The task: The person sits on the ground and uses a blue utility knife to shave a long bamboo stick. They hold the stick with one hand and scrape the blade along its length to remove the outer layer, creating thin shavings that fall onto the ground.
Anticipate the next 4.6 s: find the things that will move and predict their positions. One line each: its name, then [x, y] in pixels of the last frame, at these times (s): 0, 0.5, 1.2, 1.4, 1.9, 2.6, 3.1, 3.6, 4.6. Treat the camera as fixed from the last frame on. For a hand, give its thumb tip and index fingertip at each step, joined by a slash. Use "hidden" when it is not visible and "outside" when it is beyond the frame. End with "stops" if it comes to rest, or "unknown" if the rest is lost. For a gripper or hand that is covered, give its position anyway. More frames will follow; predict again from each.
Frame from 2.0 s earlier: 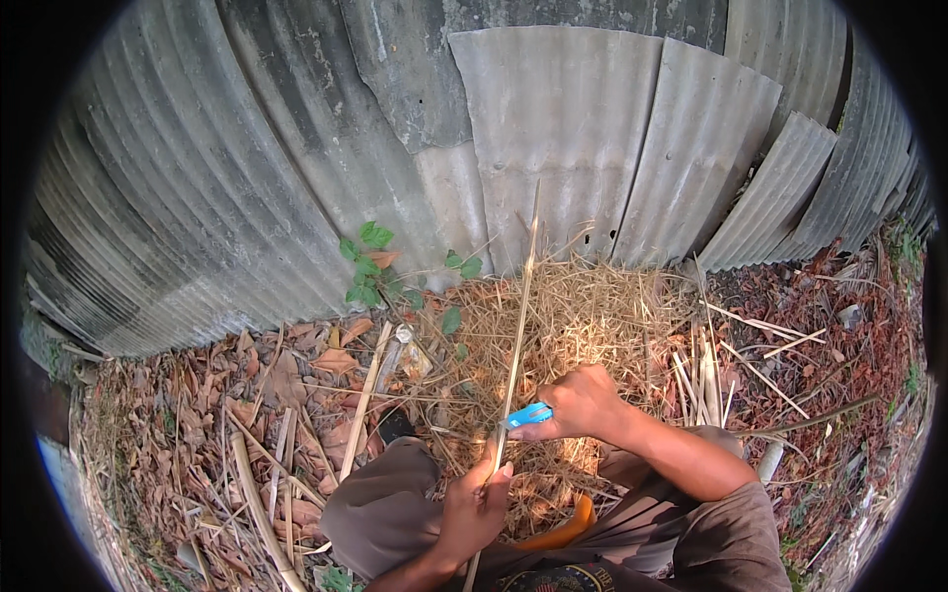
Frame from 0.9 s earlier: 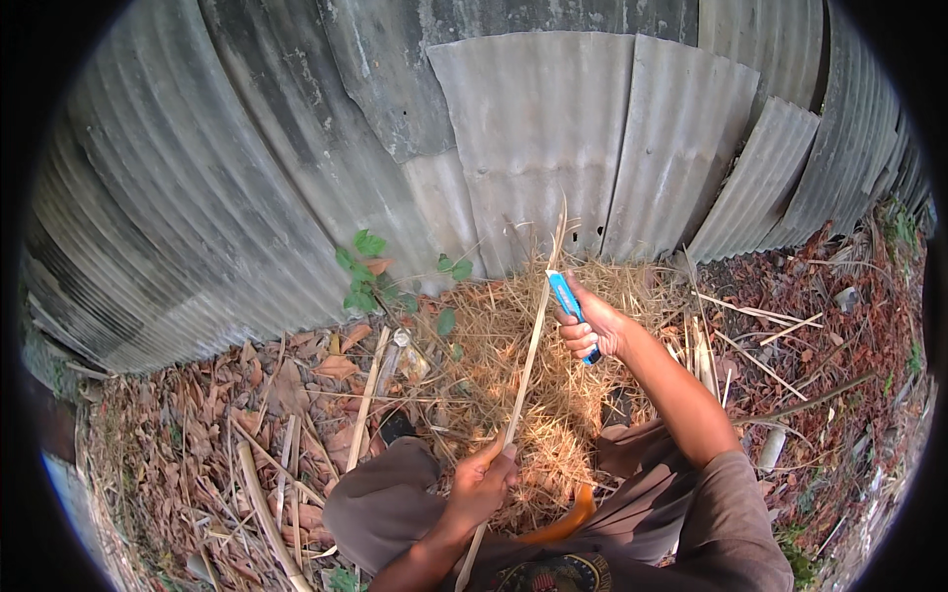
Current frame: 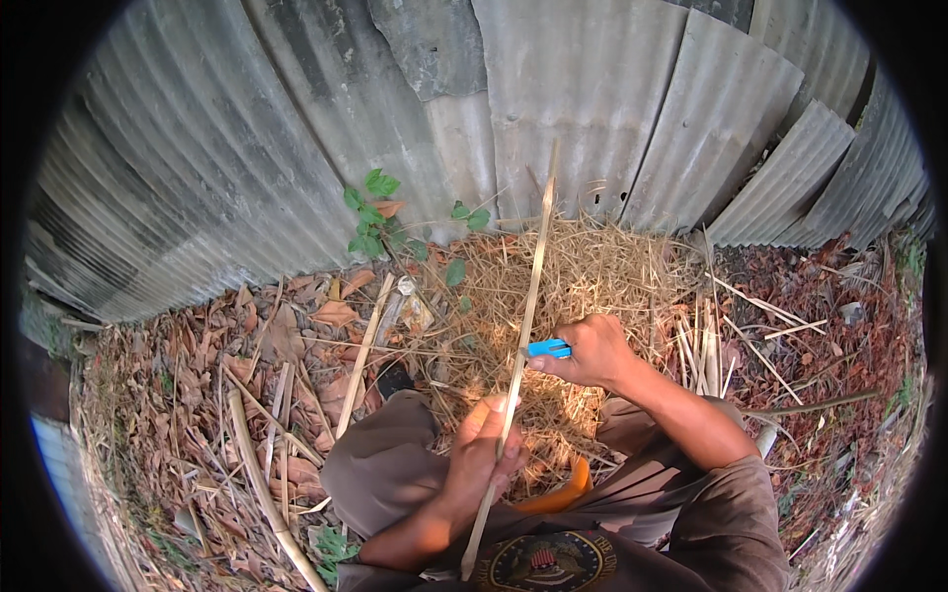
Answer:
blue utility knife: [550, 349] [616, 252] [552, 373] [549, 369] [580, 286] [629, 261] [546, 370] [593, 263] [578, 261]
long bamboo stick: [521, 355] [563, 365] [527, 339] [521, 334] [542, 348] [530, 329] [522, 327] [550, 351] [536, 342]
left hand: [494, 404]/[515, 405] [521, 433]/[539, 442] [504, 409]/[514, 399] [498, 405]/[507, 396] [519, 418]/[526, 410] [511, 421]/[511, 406] [506, 412]/[507, 398] [526, 434]/[534, 420] [521, 415]/[521, 399]
right hand: [529, 370]/[566, 355] [592, 258]/[623, 274] [537, 386]/[581, 371] [531, 396]/[574, 374] [559, 302]/[595, 298] [617, 260]/[642, 289] [531, 382]/[576, 357] [576, 270]/[610, 270] [584, 263]/[613, 301]

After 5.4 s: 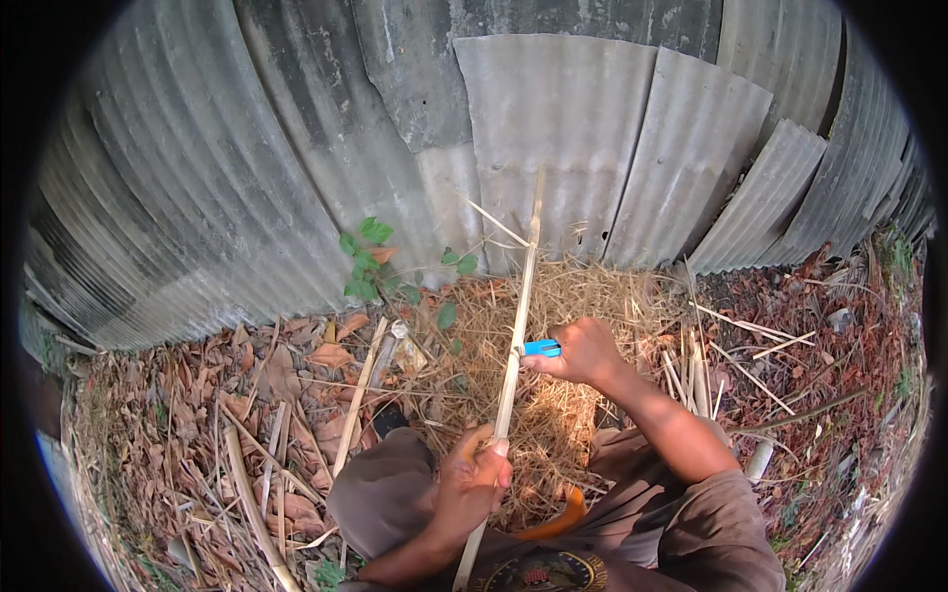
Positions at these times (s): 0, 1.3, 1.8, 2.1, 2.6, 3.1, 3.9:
blue utility knife: [542, 349] [532, 395] [573, 300] [588, 281] [566, 332] [547, 355] [577, 277]
long bamboo stick: [511, 376] [514, 360] [539, 372] [544, 370] [534, 362] [524, 357] [543, 368]
left hand: [505, 446]/[503, 428] [506, 441]/[512, 435] [526, 463]/[531, 464] [531, 458]/[536, 452] [513, 459]/[514, 441] [508, 461]/[514, 473] [525, 461]/[529, 445]
right hand: [522, 373]/[561, 353] [517, 418]/[563, 395] [553, 312]/[590, 314] [570, 285]/[605, 300] [545, 352]/[590, 351] [532, 374]/[577, 357] [574, 264]/[601, 304]

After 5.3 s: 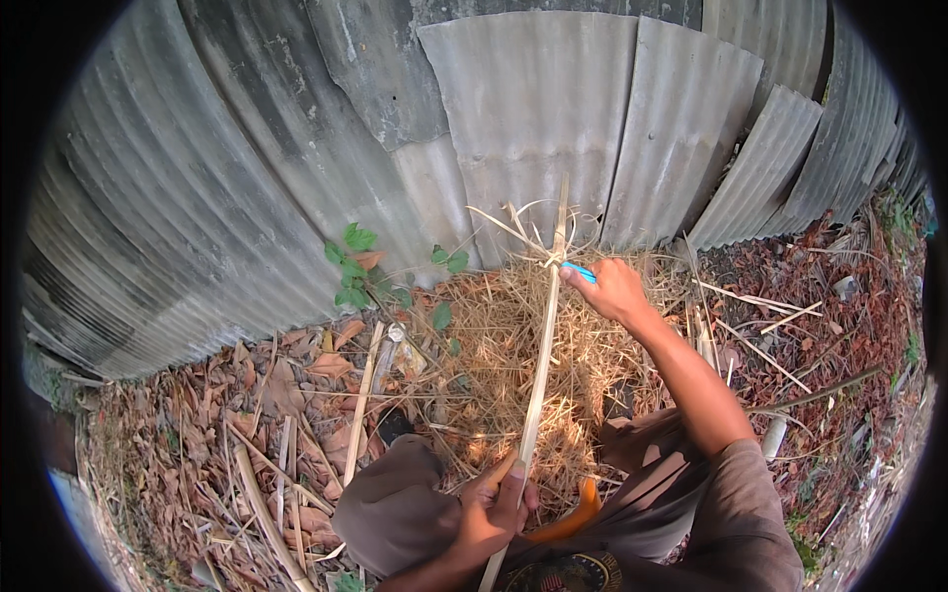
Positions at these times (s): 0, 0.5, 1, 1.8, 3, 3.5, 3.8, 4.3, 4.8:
blue utility knife: [581, 272] [527, 417] [537, 371] [579, 273] [548, 357] [589, 290] [550, 351] [533, 383] [546, 368]
long bamboo stick: [539, 382] [501, 374] [509, 370] [546, 365] [519, 365] [548, 366] [519, 372] [502, 373] [513, 371]
left hand: [519, 469]/[526, 450] [480, 455]/[486, 429] [490, 462]/[498, 437] [519, 467]/[524, 441] [503, 464]/[512, 438] [528, 471]/[532, 443] [509, 462]/[509, 434] [500, 459]/[502, 439] [509, 472]/[503, 445]
right hand: [559, 281]/[598, 295] [515, 443]/[554, 406] [520, 374]/[562, 366] [569, 265]/[607, 307] [528, 386]/[569, 360] [582, 258]/[605, 306] [537, 355]/[575, 368] [522, 390]/[561, 367] [523, 393]/[566, 374]

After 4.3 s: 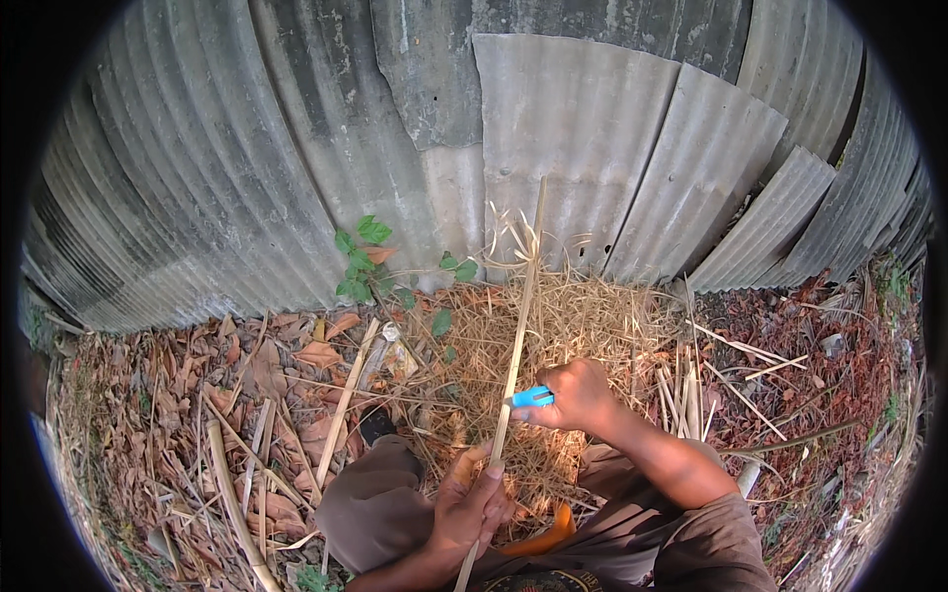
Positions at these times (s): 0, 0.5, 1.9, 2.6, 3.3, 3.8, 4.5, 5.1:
blue utility knife: [533, 398] [547, 386] [553, 378] [587, 298] [542, 381] [581, 310] [546, 412] [545, 374]
long bamboo stick: [510, 385] [520, 385] [525, 379] [547, 387] [515, 381] [542, 386] [524, 385] [515, 384]
left hand: [498, 469]/[501, 450] [506, 483]/[501, 455] [500, 485]/[500, 458] [521, 488]/[515, 452] [504, 474]/[501, 440] [519, 495]/[525, 468] [510, 476]/[501, 438] [503, 485]/[508, 464]
right hand: [523, 404]/[562, 387] [524, 407]/[565, 394] [535, 379]/[577, 380] [585, 289]/[606, 330] [523, 407]/[568, 387] [563, 318]/[597, 323] [529, 429]/[572, 413] [527, 390]/[574, 373]

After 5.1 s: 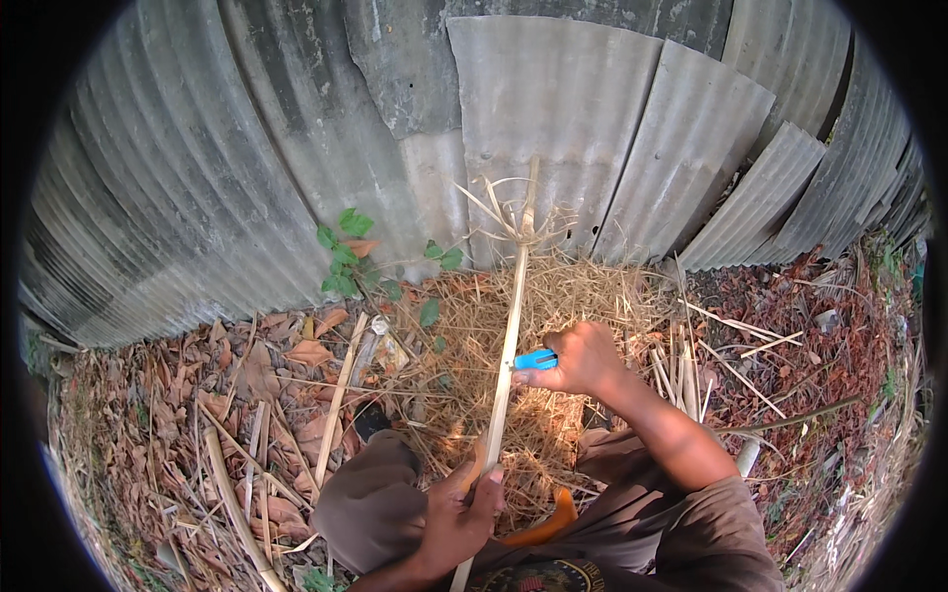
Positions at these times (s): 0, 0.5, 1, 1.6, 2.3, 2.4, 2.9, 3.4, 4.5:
blue utility knife: [536, 361] [581, 285] [544, 386] [582, 283] [542, 384] [537, 381] [582, 278] [541, 399] [530, 369]
long bamboo stick: [505, 373] [537, 385] [514, 379] [540, 384] [517, 368] [513, 365] [540, 374] [516, 377] [503, 374]
left hand: [498, 478]/[502, 456] [518, 489]/[525, 475] [505, 476]/[501, 440] [522, 493]/[527, 474] [504, 475]/[506, 455] [504, 477]/[507, 460] [520, 490]/[522, 473] [507, 480]/[506, 452] [496, 480]/[496, 463]
right hand: [518, 378]/[566, 358] [561, 285]/[600, 300] [521, 411]/[567, 390] [557, 293]/[595, 308] [523, 408]/[572, 390] [519, 404]/[566, 383] [560, 283]/[595, 296] [522, 417]/[568, 399] [512, 395]/[559, 374]

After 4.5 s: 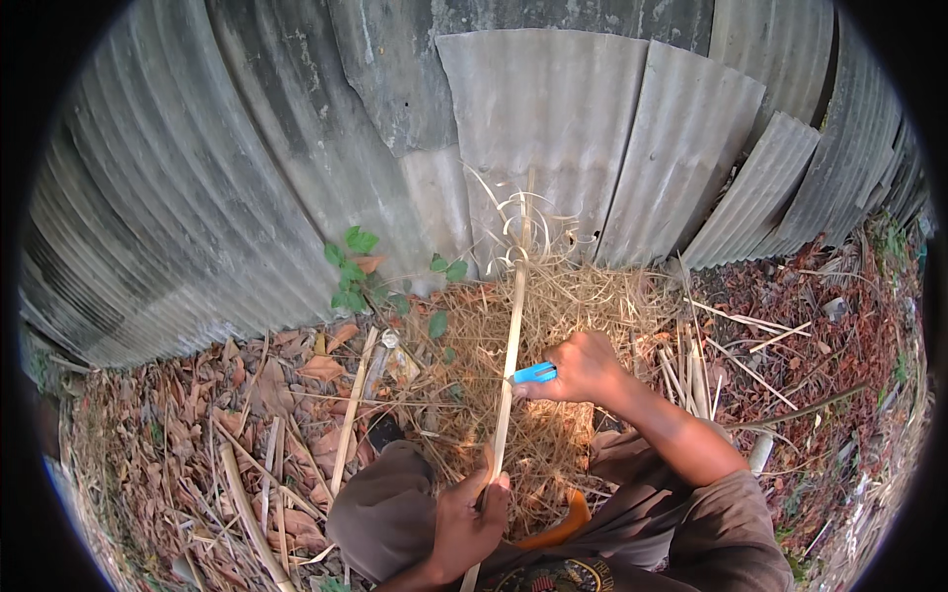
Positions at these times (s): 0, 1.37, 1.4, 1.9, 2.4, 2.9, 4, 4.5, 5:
blue utility knife: [535, 374] [540, 402] [540, 404] [564, 323] [569, 348] [555, 385] [549, 327] [578, 286] [558, 313]
long bamboo stick: [508, 380] [518, 372] [518, 370] [531, 376] [544, 372] [532, 356] [520, 367] [540, 380] [524, 383]
left hand: [505, 483]/[505, 466] [511, 484]/[510, 473] [510, 485]/[509, 475] [519, 497]/[517, 491] [518, 498]/[522, 484] [511, 480]/[521, 487] [512, 483]/[511, 456] [523, 491]/[528, 495] [509, 494]/[507, 471]
right hand: [518, 400]/[564, 378] [522, 427]/[567, 405] [523, 427]/[568, 403] [545, 333]/[587, 327] [548, 361]/[591, 360] [537, 411]/[584, 388] [528, 344]/[571, 338] [556, 292]/[594, 303] [536, 332]/[580, 328]

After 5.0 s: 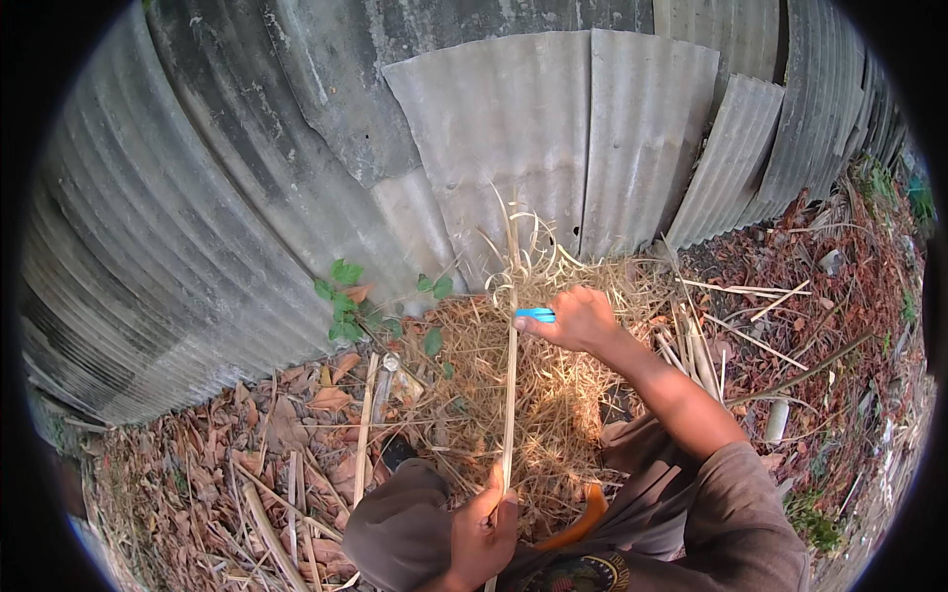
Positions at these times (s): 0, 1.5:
blue utility knife: [536, 315] [549, 287]
left hand: [509, 496]/[505, 474] [519, 482]/[513, 450]
right hand: [516, 337]/[562, 326] [530, 291]/[575, 307]

